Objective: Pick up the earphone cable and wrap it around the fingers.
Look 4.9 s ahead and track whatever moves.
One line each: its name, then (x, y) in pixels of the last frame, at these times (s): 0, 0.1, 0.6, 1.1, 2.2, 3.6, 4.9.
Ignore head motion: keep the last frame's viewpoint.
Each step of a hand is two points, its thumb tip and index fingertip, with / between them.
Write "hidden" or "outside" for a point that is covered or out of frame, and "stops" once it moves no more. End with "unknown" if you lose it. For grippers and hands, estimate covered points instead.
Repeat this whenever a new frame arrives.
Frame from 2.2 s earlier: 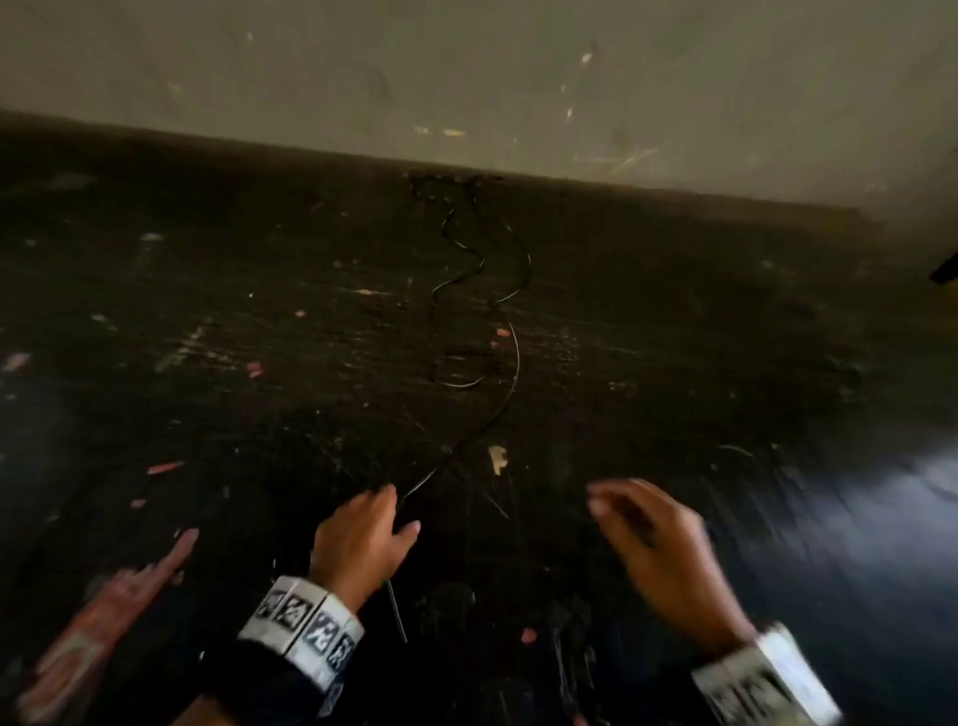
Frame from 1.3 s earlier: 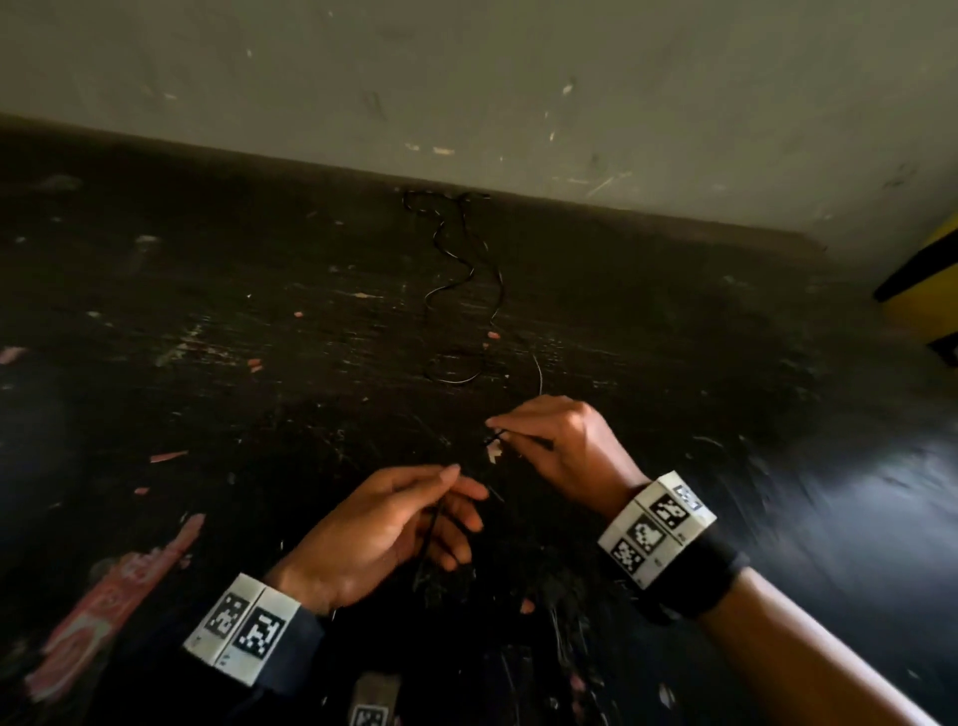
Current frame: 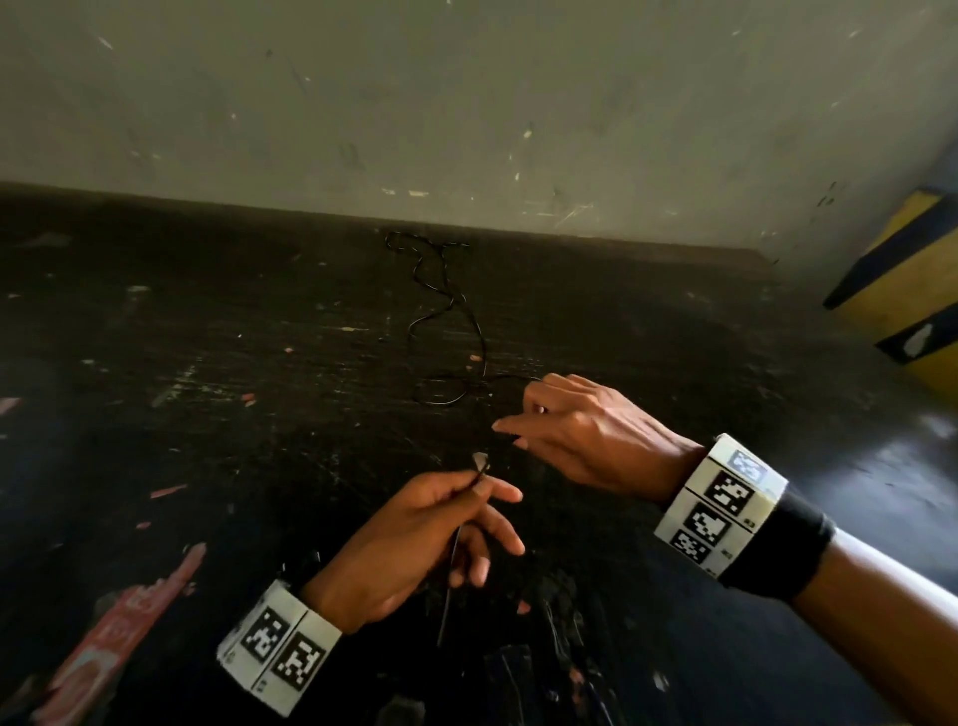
black earphone cable: (467, 352) (471, 351) (477, 359) (478, 363) (487, 369) (520, 397) (514, 381)
left hand: (491, 479)/(523, 496) (491, 479)/(524, 499) (511, 504)/(526, 533) (489, 423)/(522, 407) (400, 384)/(423, 383) (532, 438)/(557, 426) (529, 328)/(551, 296)
right hand: (520, 439)/(496, 424) (524, 441)/(500, 429) (534, 450)/(499, 441) (499, 485)/(489, 476) (561, 483)/(558, 487) (583, 351)/(606, 360) (545, 388)/(541, 419)

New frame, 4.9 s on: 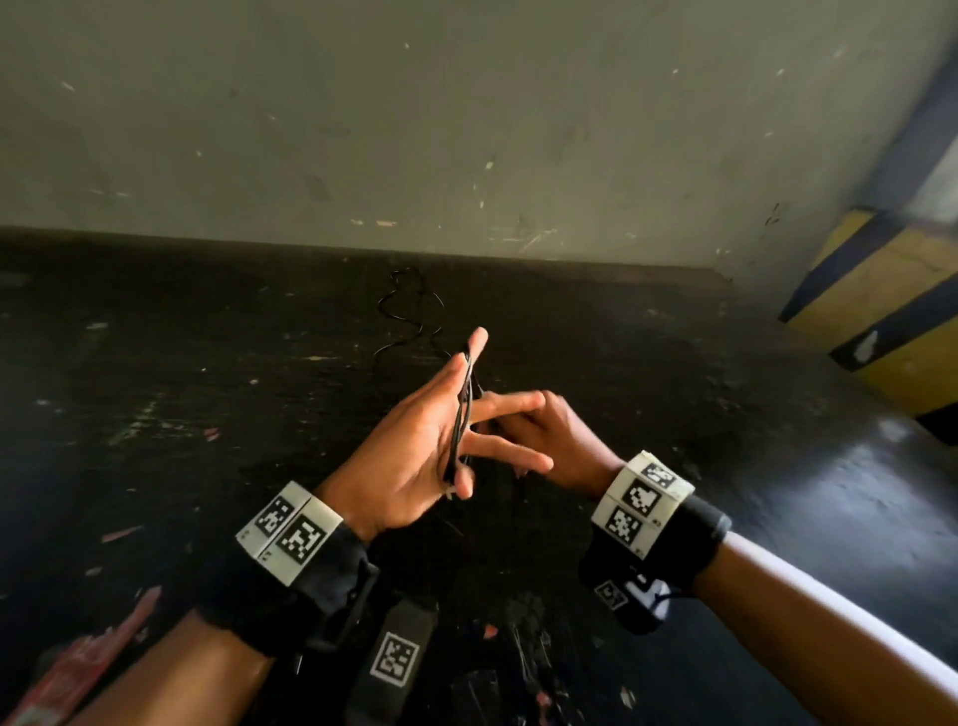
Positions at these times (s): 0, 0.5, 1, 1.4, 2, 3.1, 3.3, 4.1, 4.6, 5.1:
black earphone cable: (461, 404) (401, 385) (454, 441) (465, 451) (415, 376) (465, 460) (468, 453) (444, 374) (456, 429) (468, 468)
left hand: (465, 354)/(491, 322) (407, 343)/(399, 309) (460, 448)/(481, 406) (468, 432)/(508, 399) (414, 324)/(420, 297) (478, 425)/(496, 384) (477, 422)/(506, 386) (436, 309)/(443, 282) (464, 381)/(464, 347) (475, 431)/(471, 399)
right hand: (497, 409)/(492, 440) (431, 516)/(435, 529) (508, 379)/(543, 371) (495, 362)/(529, 366) (420, 489)/(419, 495) (497, 379)/(530, 371) (502, 347)/(545, 350) (439, 472)/(435, 469) (502, 465)/(502, 480) (514, 358)/(528, 359)

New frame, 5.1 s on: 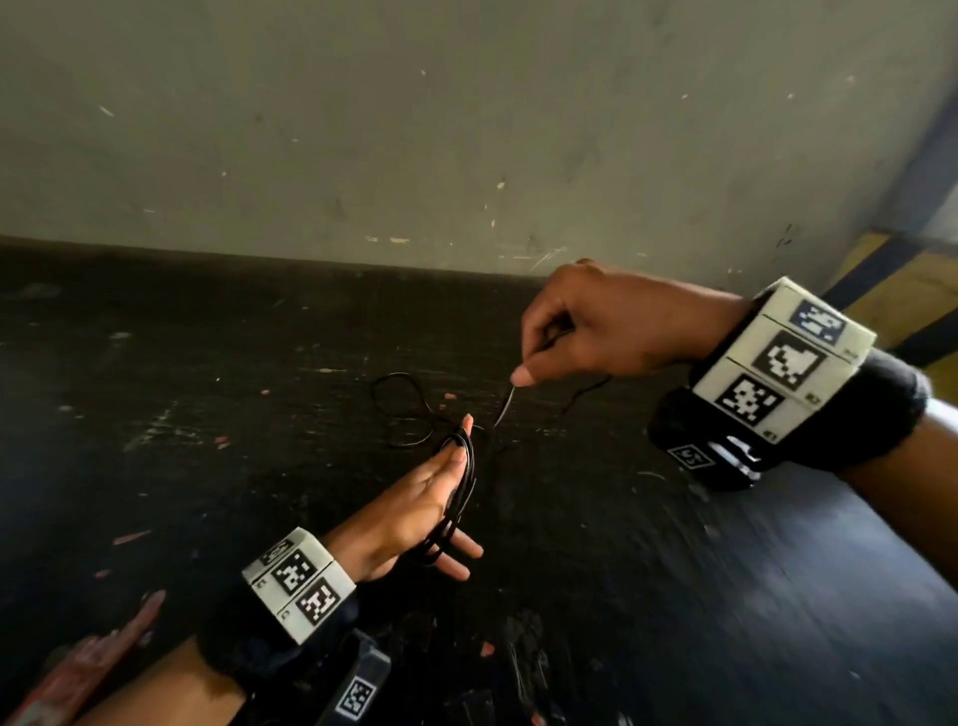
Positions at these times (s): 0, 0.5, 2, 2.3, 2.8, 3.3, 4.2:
black earphone cable: (464, 482) (485, 494) (423, 475) (425, 477) (397, 405) (385, 370) (433, 497)
left hand: (472, 446)/(471, 414) (502, 451)/(521, 424) (429, 437)/(445, 393) (433, 436)/(489, 461) (393, 346)/(431, 309) (371, 302)/(382, 274) (451, 441)/(472, 409)
right hand: (509, 374)/(523, 375) (522, 373)/(551, 374) (489, 380)/(511, 378) (466, 341)/(481, 334) (439, 387)/(439, 415) (399, 479)/(379, 469) (498, 362)/(523, 358)

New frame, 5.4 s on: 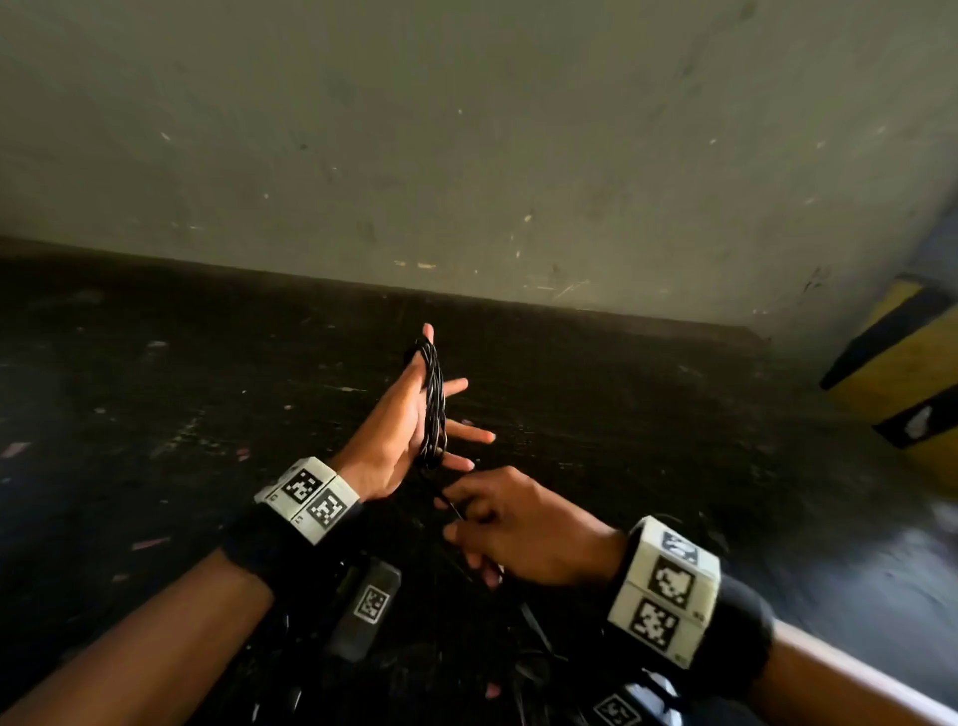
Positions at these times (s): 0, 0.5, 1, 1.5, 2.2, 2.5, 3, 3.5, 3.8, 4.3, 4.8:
black earphone cable: (433, 401) (463, 506) (453, 476) (439, 380) (450, 477) (458, 503) (419, 447) (389, 399) (383, 408) (404, 475) (424, 466)
left hand: (429, 347)/(438, 319) (477, 454)/(510, 453) (470, 429)/(510, 390) (439, 320)/(457, 295) (464, 436)/(476, 393) (487, 470)/(527, 483) (440, 396)/(487, 366) (378, 349)/(412, 311) (380, 356)/(413, 318) (421, 439)/(462, 405) (455, 435)/(494, 415)
right hand: (448, 525)/(436, 515) (517, 429)/(523, 430) (510, 390)/(521, 407) (435, 496)/(417, 479) (486, 462)/(492, 475) (505, 404)/(516, 408) (482, 395)/(472, 414) (418, 476)/(400, 496) (433, 456)/(396, 475) (553, 355)/(543, 338) (473, 441)/(464, 368)

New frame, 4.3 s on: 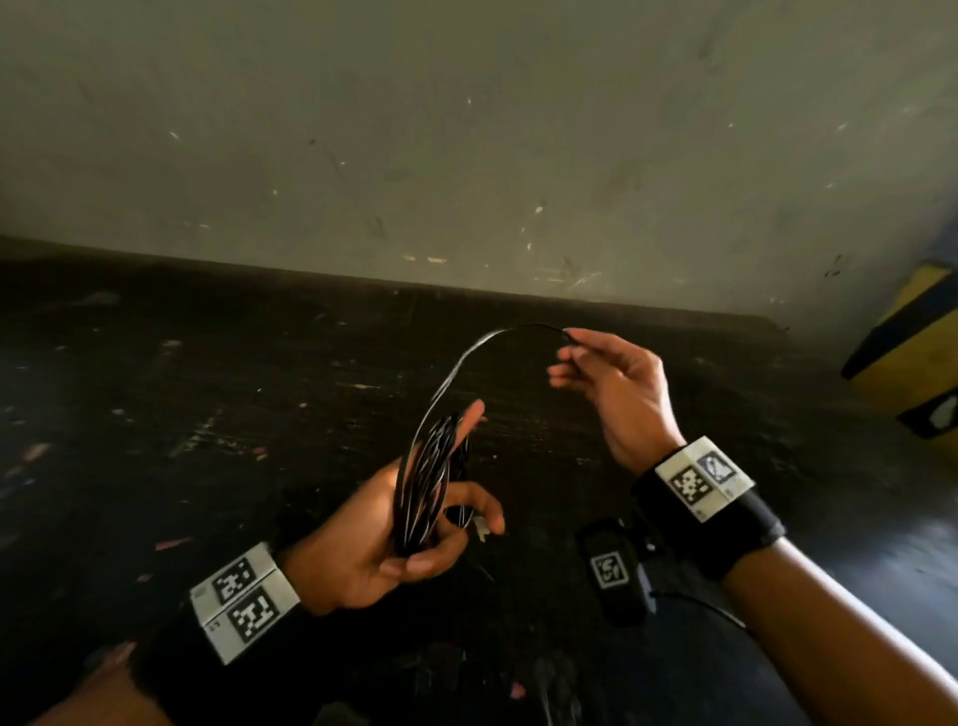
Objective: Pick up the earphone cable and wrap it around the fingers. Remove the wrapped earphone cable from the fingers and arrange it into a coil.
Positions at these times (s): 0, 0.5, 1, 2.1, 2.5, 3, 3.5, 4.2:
black earphone cable: (430, 476) (449, 467) (444, 462) (438, 459) (448, 479) (462, 486) (478, 493) (465, 493)
left hand: (448, 441)/(488, 404) (483, 436)/(521, 414) (475, 420)/(517, 398) (422, 400)/(473, 452) (458, 438)/(480, 459) (463, 424)/(485, 458) (450, 412)/(477, 442) (448, 392)/(452, 443)
right hand: (578, 351)/(567, 333) (496, 440)/(486, 366) (482, 428)/(474, 453) (452, 517)/(455, 517) (445, 543)/(429, 516) (422, 507)/(425, 489) (459, 418)/(467, 421) (472, 443)/(475, 429)

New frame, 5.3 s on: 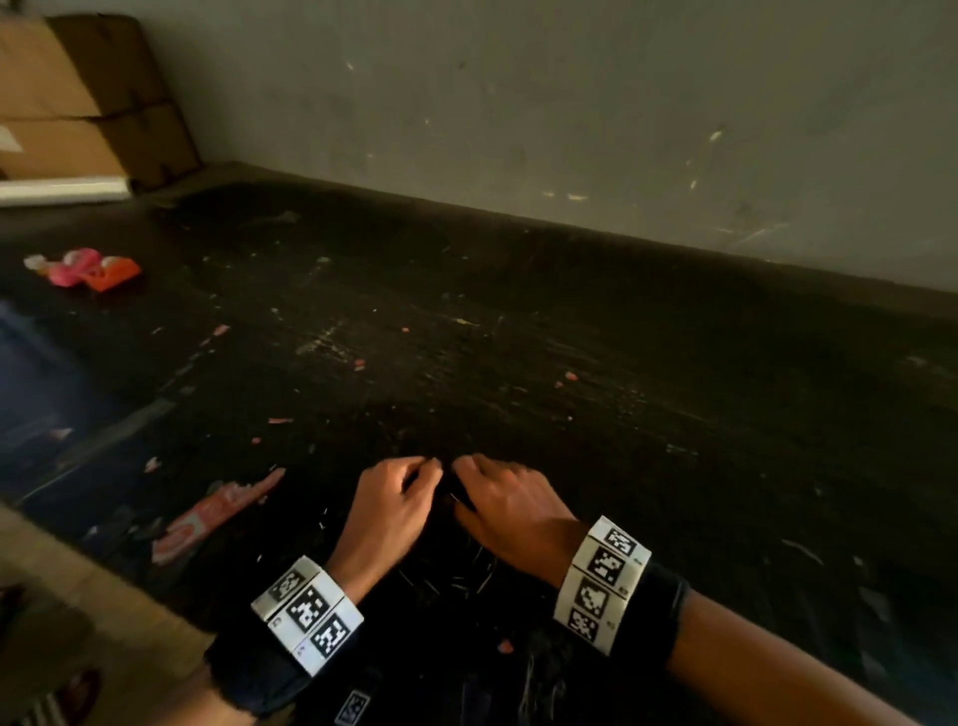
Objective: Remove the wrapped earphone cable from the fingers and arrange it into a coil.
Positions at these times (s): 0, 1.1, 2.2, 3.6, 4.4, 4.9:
black earphone cable: (448, 539) (305, 557) (506, 537) (483, 477) (502, 479) (498, 518)
left hand: (439, 456)/(440, 492) (292, 499)/(294, 507) (519, 451)/(522, 480) (487, 388)/(484, 360) (504, 397)/(498, 423) (515, 419)/(522, 453)
right hand: (449, 496)/(449, 462) (346, 502)/(346, 502) (543, 482)/(536, 444) (494, 441)/(491, 436) (502, 455)/(501, 447) (507, 448)/(511, 441)

